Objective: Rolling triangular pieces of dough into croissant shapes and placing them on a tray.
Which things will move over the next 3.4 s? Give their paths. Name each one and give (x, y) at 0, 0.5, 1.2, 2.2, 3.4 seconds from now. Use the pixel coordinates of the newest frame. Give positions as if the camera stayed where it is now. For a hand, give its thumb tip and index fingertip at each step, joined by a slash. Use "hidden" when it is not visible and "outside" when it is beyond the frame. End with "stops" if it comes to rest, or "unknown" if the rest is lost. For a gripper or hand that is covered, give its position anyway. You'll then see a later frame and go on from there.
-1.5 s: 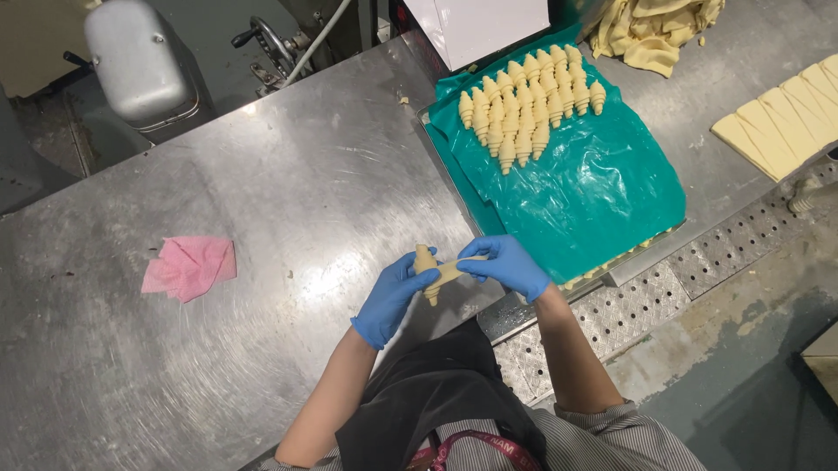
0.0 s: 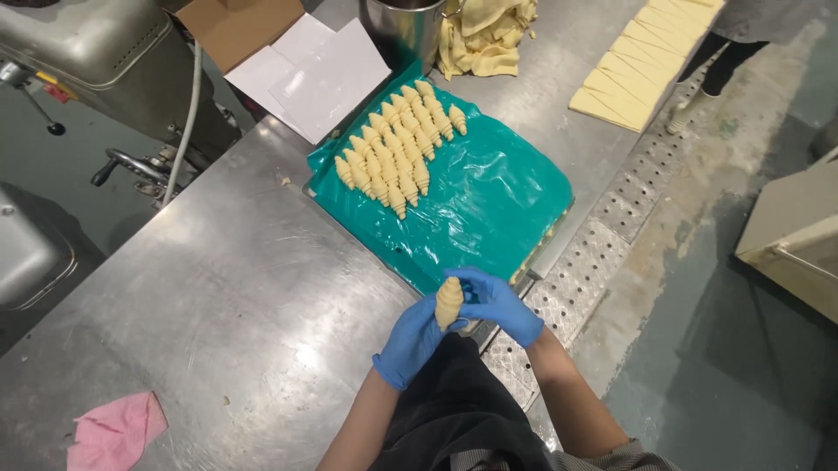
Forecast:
rolled dough croissant: (448, 302) (466, 157) (472, 118) stops
flat dough triangle: (596, 109) (596, 109) (596, 109) (554, 119) (565, 105)
left hand: (431, 299)/(453, 291) (402, 299)/(415, 301) (502, 244)/(511, 257) (549, 104)/(532, 104) (511, 107)/(503, 119)
right hand: (457, 307)/(446, 277) (450, 176)/(450, 174) (577, 153)/(573, 148) (580, 135)/(583, 141) (596, 81)/(579, 77)

